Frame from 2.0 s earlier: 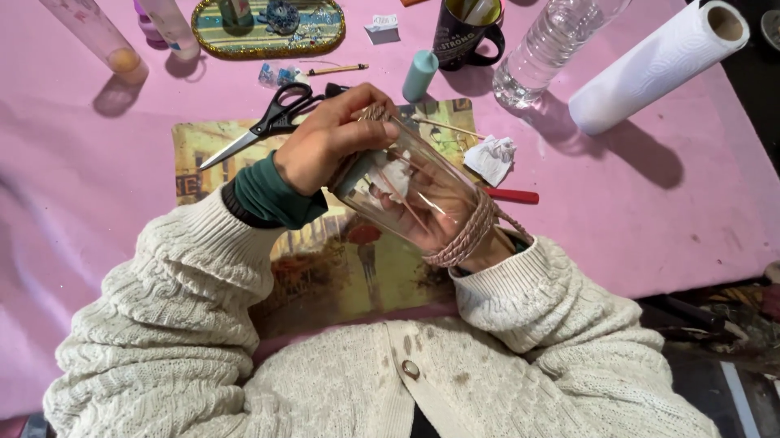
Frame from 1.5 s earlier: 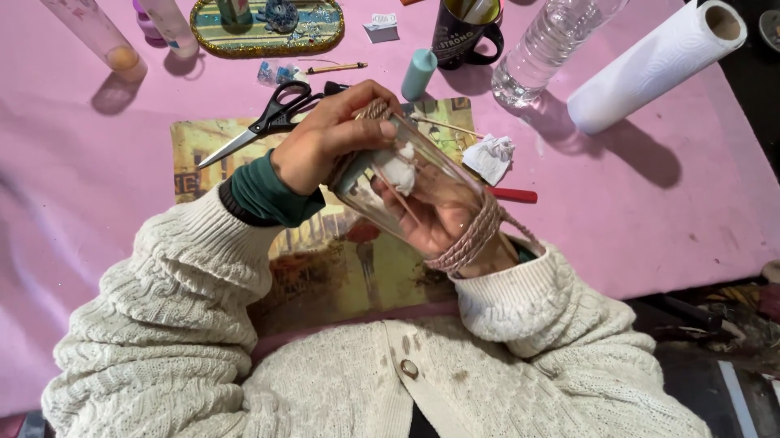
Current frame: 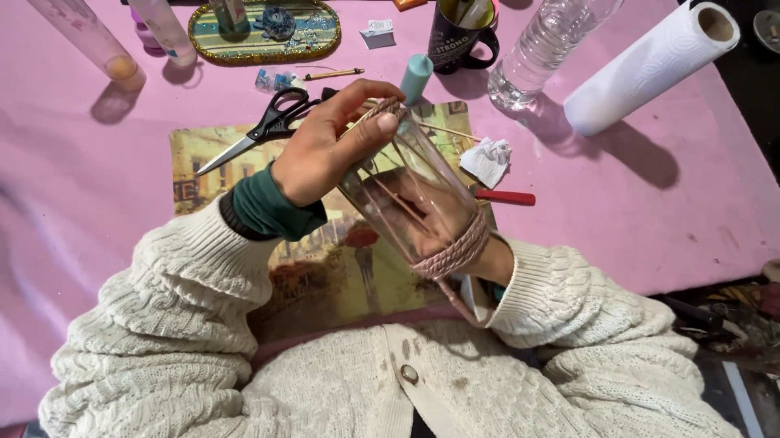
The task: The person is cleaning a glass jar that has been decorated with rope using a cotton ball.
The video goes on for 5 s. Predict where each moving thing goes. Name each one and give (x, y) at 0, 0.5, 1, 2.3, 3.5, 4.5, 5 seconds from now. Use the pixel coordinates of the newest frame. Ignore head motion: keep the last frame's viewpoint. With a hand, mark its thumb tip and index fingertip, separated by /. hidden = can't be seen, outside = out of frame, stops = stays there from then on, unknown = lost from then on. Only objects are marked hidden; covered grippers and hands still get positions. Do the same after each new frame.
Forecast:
rope-decorated glass jar: (412, 192) (406, 181) (407, 181) (407, 179) (426, 168) (424, 167) (429, 181)
white cotton wad: hidden hidden (394, 186) hidden (401, 190) (428, 201) (418, 205)
left hand: (392, 121)/(402, 100) (392, 135)/(399, 89) (387, 130)/(401, 79) (374, 135)/(393, 71) (375, 189)/(386, 95) (379, 184)/(391, 101) (392, 191)/(406, 118)
right hand: (377, 203)/(363, 193) (393, 202)/(381, 191) (392, 213)/(383, 189) (374, 228)/(361, 180) (473, 210)/(415, 198) (546, 232)/(478, 182) (472, 284)/(421, 201)

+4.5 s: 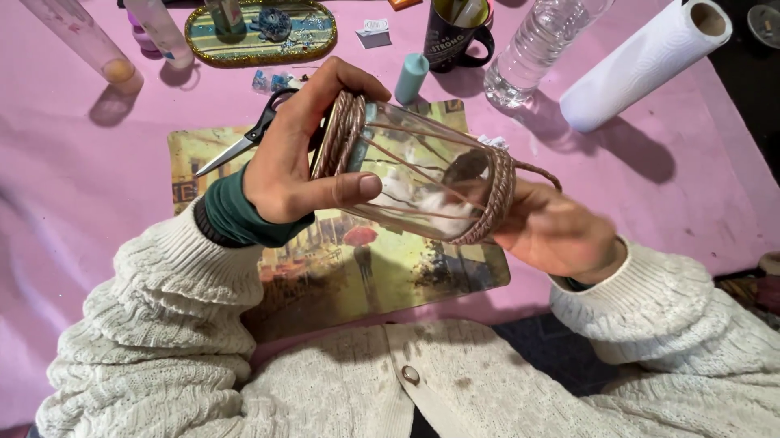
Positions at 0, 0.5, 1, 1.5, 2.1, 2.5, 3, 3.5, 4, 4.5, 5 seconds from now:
rope-decorated glass jar: (414, 169) (420, 182) (421, 177) (421, 191) (421, 199) (410, 173) (419, 189) (424, 199) (438, 215) (431, 214) (417, 192)
white cotton wad: (420, 202) (410, 206) (407, 173) (403, 222) (412, 215) (419, 210) (445, 222) (410, 189) (402, 228) (416, 230) (447, 212)
left hand: (370, 186)/(381, 104) (384, 193)/(396, 120) (391, 188)/(392, 117) (388, 205)/(401, 130) (389, 209)/(405, 134) (362, 178)/(379, 105) (367, 215)/(398, 122) (373, 234)/(408, 144) (387, 257)/(421, 164) (381, 250)/(420, 156) (359, 224)/(388, 124)
right hand: (538, 232)/(470, 183) (465, 284)/(413, 203) (477, 257)/(411, 153) (517, 264)/(401, 201) (468, 288)/(406, 234) (478, 240)/(438, 211) (488, 271)/(442, 197) (471, 187)/(414, 191) (529, 260)/(425, 217) (526, 263)/(423, 197) (541, 235)/(465, 186)

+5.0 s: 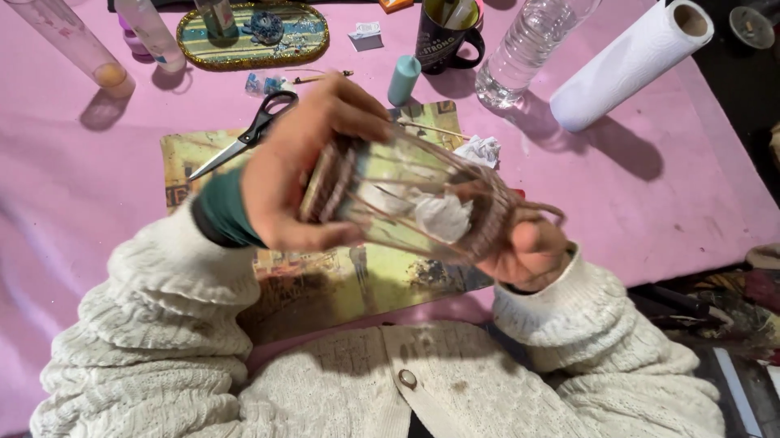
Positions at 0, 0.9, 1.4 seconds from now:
rope-decorated glass jar: (408, 195) (415, 155) (391, 172)
white cotton wad: (439, 214) (422, 213) (406, 210)
left hand: (351, 227)/(378, 128) (334, 213)/(365, 53) (341, 190)/(353, 92)
right hand: (530, 235)/(456, 188) (472, 249)/(460, 192) (461, 289)/(433, 219)

